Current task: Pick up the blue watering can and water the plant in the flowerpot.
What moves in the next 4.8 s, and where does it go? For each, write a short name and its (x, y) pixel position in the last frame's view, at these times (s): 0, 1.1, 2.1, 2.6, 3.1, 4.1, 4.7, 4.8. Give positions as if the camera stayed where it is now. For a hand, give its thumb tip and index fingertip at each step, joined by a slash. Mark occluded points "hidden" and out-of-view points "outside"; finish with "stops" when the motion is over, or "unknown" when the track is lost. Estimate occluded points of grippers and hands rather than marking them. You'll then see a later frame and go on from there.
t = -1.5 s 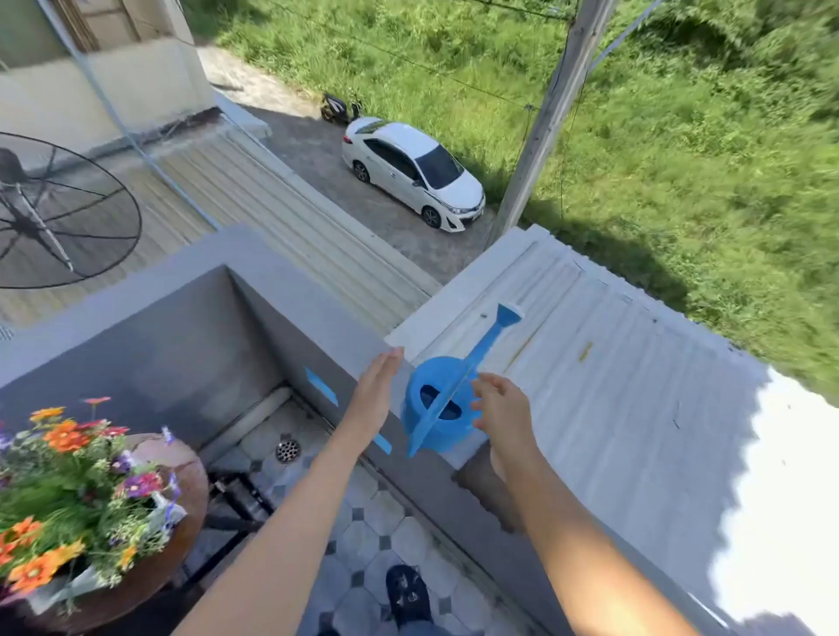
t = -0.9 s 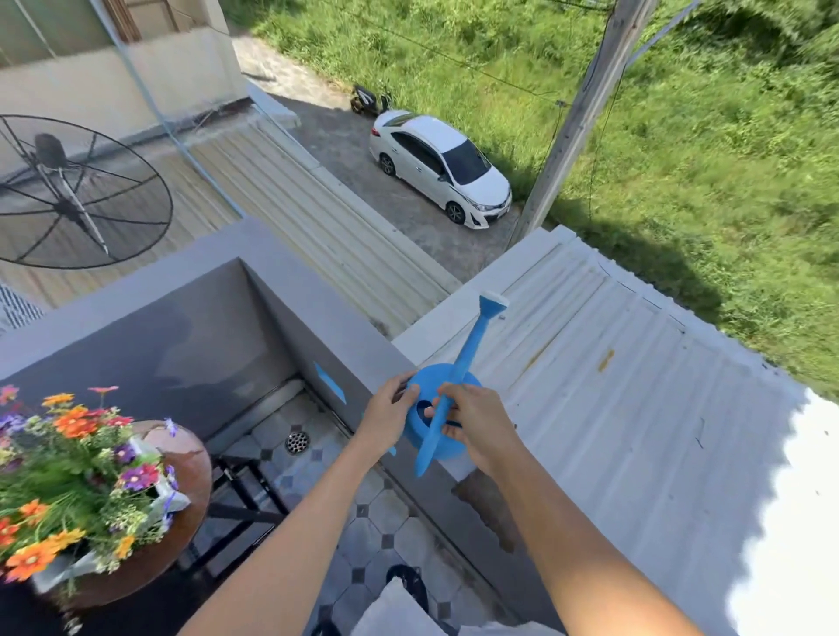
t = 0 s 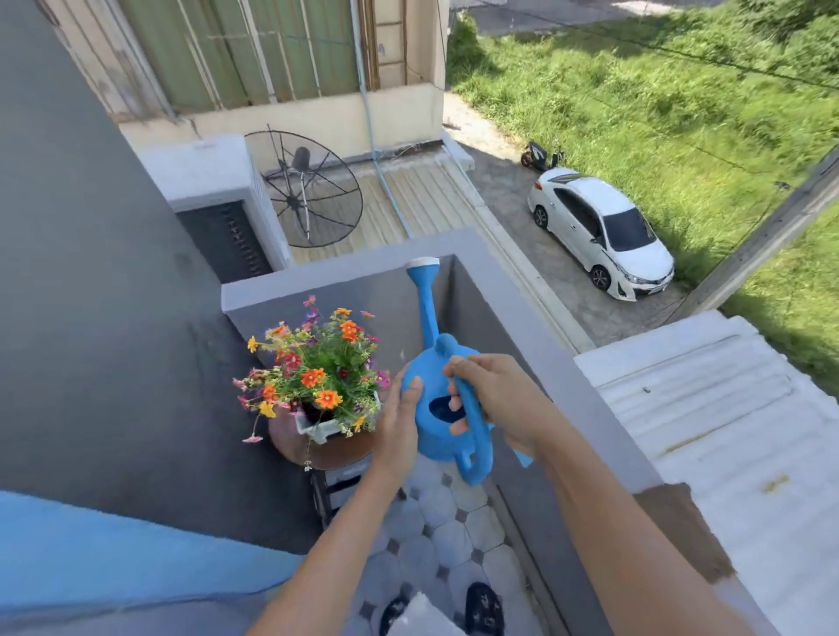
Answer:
blue watering can: (443, 400) (348, 452) (376, 456) (351, 459) (353, 483) (455, 475) (412, 497) (402, 503)
left hand: (420, 378)/(425, 366) (320, 410)/(331, 398) (352, 411)/(364, 408) (319, 422)/(329, 417) (316, 443)/(323, 436) (420, 431)/(415, 424) (372, 455)/(374, 451) (362, 461)/(366, 461)
right hand: (450, 365)/(442, 386) (336, 364)/(351, 390) (366, 364)/(381, 387) unknown

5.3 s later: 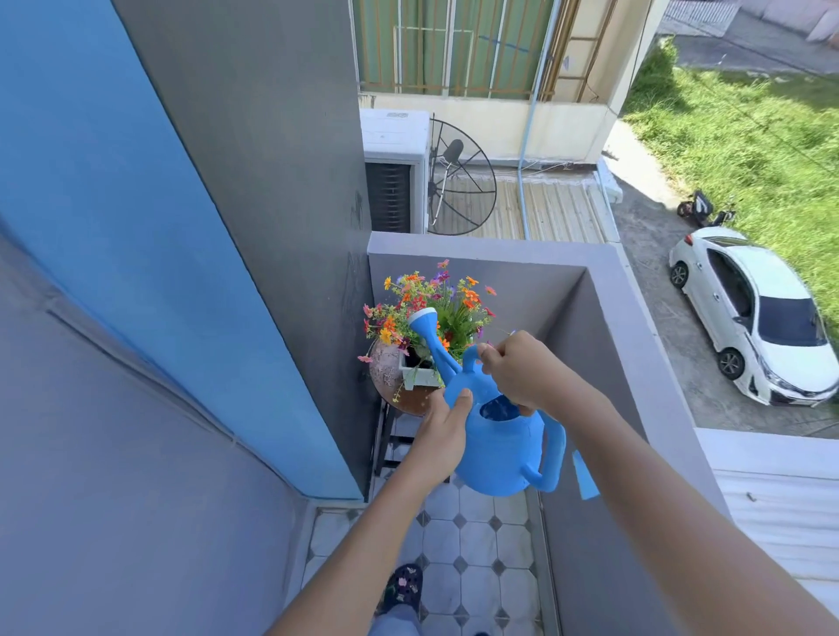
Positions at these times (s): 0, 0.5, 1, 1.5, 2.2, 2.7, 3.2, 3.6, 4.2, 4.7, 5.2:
blue watering can: (496, 431) (530, 417) (549, 412) (515, 394) (498, 398) (515, 411) (501, 396) (500, 371) (625, 402) (717, 456) (712, 449)
left hand: (470, 386)/(465, 391) (510, 366)/(502, 371) (534, 359)/(528, 363) (491, 345)/(494, 355) (474, 347)/(472, 359) (496, 357)/(490, 377) (484, 349)/(482, 357) (490, 328)/(491, 327) (632, 367)/(629, 371) (731, 416)/(723, 429) (722, 409)/(726, 423)
right hand: (485, 343)/(491, 370) (529, 328)/(535, 356) (554, 323)/(560, 351) (512, 304)/(520, 329) (490, 308)/(499, 333) (514, 323)/(522, 350) (505, 314)/(507, 345) (519, 304)/(507, 334) (683, 365)/(661, 362) (788, 424)/(765, 419) (773, 426)/(759, 420)

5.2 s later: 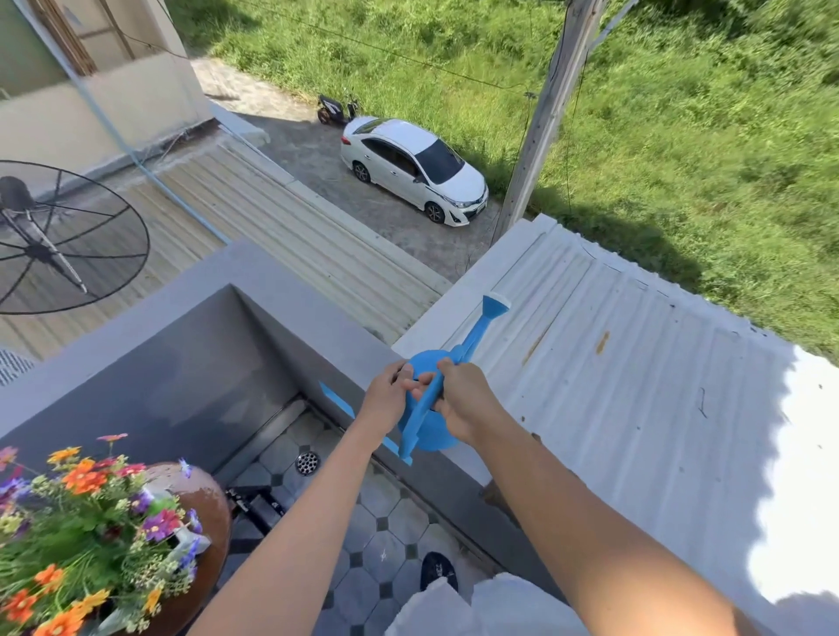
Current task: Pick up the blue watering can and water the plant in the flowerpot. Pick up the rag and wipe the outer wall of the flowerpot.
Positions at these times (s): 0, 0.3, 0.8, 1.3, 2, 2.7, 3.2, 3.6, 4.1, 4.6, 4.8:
brown rag: (498, 494) (498, 494) (498, 494) (538, 495) (516, 498) (271, 582) (235, 570) (271, 497) (254, 490) (243, 491) (226, 500)
white flowerpot with colorful flowers: (89, 551) (89, 551) (89, 551) (89, 551) (89, 551) (89, 551) (89, 551) (89, 551) (87, 558) (78, 568) (77, 551)
left hand: (411, 366)/(423, 371) (423, 368)/(431, 370) (412, 371)/(406, 367) (540, 430)/(535, 416) (520, 490)/(506, 499) (235, 561)/(257, 553) (171, 591)/(186, 591) (205, 528)/(205, 514) (185, 553)/(187, 537) (181, 567)/(183, 552) (120, 591)/(125, 583)
right hand: (444, 365)/(432, 373) (454, 367)/(440, 372) (457, 382)/(447, 389) (558, 457)/(550, 445) (527, 506)/(525, 484) (257, 598)/(265, 579) (236, 568)/(236, 568) (262, 496)/(263, 498) (244, 489)/(248, 492) (228, 475)/(227, 483) (215, 474)/(208, 486)

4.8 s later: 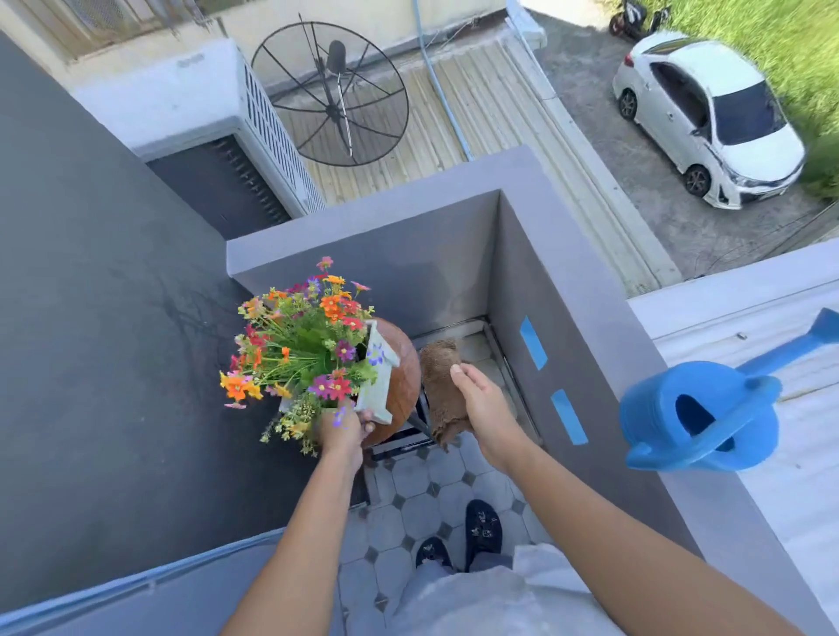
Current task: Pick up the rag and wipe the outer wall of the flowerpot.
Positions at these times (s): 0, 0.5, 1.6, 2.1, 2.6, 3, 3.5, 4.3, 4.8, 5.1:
brown rag: (443, 389) (420, 319) (357, 292) (329, 305) (355, 347) (325, 333) (349, 239) (348, 312) (392, 204) (351, 241)
white flowerpot with colorful flowers: (325, 357) (323, 319) (290, 239) (287, 223) (266, 219) (277, 224) (272, 224) (279, 212) (286, 224) (281, 196)
left hand: (350, 407)/(357, 405) (319, 405)/(332, 410) (283, 346)/(304, 356) (275, 335)/(293, 347) (253, 328)/(273, 338) (268, 338)/(281, 349) (277, 336)/(290, 354) (269, 320)/(289, 339) (288, 333)/(314, 351) (278, 304)/(297, 324)
right hand: (449, 366)/(440, 372) (422, 311)/(424, 294) (338, 316)/(329, 298) (347, 339)/(322, 317) (382, 361)/(355, 351) (356, 347)/(329, 338) (360, 268)/(346, 243) (355, 340)/(342, 314) (395, 167)/(399, 146) (349, 272)/(346, 240)

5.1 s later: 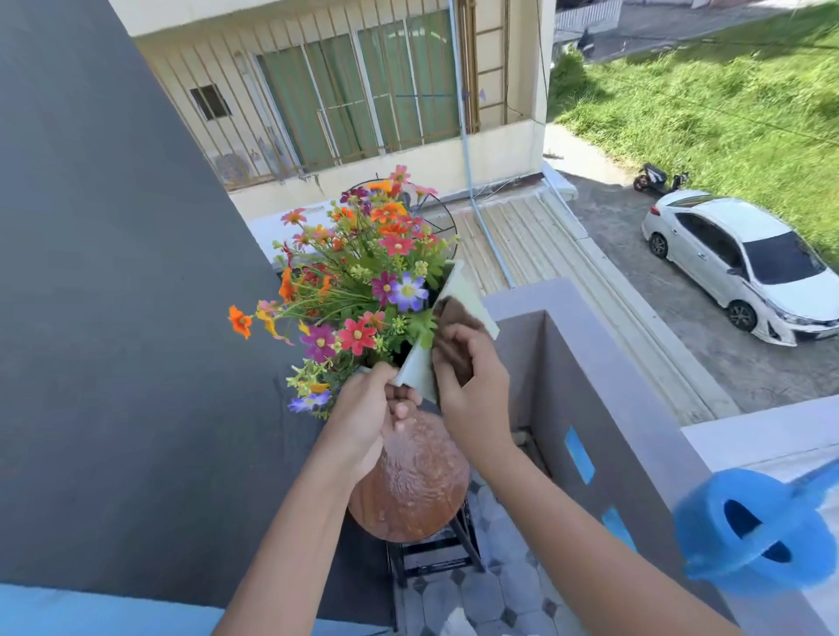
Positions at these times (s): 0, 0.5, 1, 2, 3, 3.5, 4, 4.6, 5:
brown rag: (455, 334) (472, 345) (509, 353) (461, 399) (454, 328) (431, 394) (474, 312) (441, 329) (434, 316)
white flowerpot with colorful flowers: (380, 304) (384, 298) (405, 320) (423, 307) (377, 292) (362, 286) (364, 288) (368, 272) (366, 269)
left hand: (397, 374)/(410, 388) (391, 370)/(404, 380) (379, 385)/(384, 401) (419, 344)/(434, 394) (387, 357)/(398, 372) (368, 354)/(376, 369) (384, 364)/(393, 377) (383, 350)/(394, 362) (382, 345)/(391, 358)
right hand: (446, 357)/(447, 335) (471, 336)/(474, 319) (483, 304)/(473, 302) (455, 342)/(471, 352) (457, 320)/(454, 298) (438, 405)/(432, 388) (480, 305)/(482, 287) (429, 342)/(427, 319) (424, 325)/(423, 306)

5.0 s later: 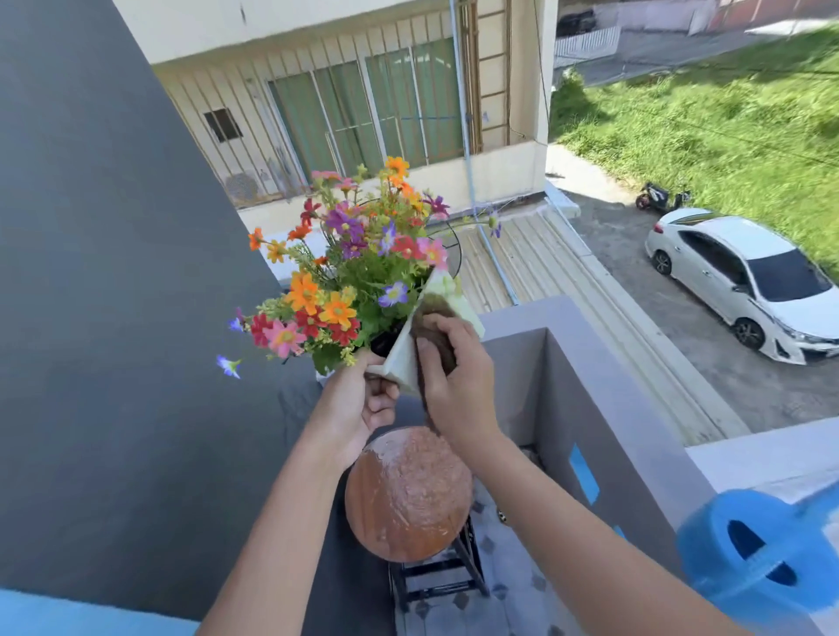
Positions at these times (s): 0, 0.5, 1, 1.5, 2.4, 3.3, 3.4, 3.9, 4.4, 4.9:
brown rag: (435, 334) (476, 336) (424, 367) (421, 340) (492, 361) (482, 406) (469, 411) (422, 437) (407, 423) (418, 349)
white flowerpot with colorful flowers: (370, 288) (367, 292) (361, 282) (355, 279) (381, 315) (411, 318) (419, 312) (377, 322) (350, 315) (337, 307)
left hand: (385, 362)/(393, 375) (382, 364)/(391, 374) (365, 358)/(376, 371) (366, 361)/(378, 374) (332, 371)/(329, 394) (328, 361)/(354, 386) (351, 377)/(364, 420) (395, 366)/(403, 390) (363, 372)/(379, 387) (355, 368)/(361, 376)
right hand: (426, 342)/(424, 324) (478, 330)/(483, 312) (420, 391)/(411, 371) (415, 346)/(409, 334) (466, 293)/(479, 315) (469, 334)/(485, 341) (466, 333)/(480, 335) (413, 366)/(421, 360) (410, 378)/(409, 375) (410, 350)/(401, 330)

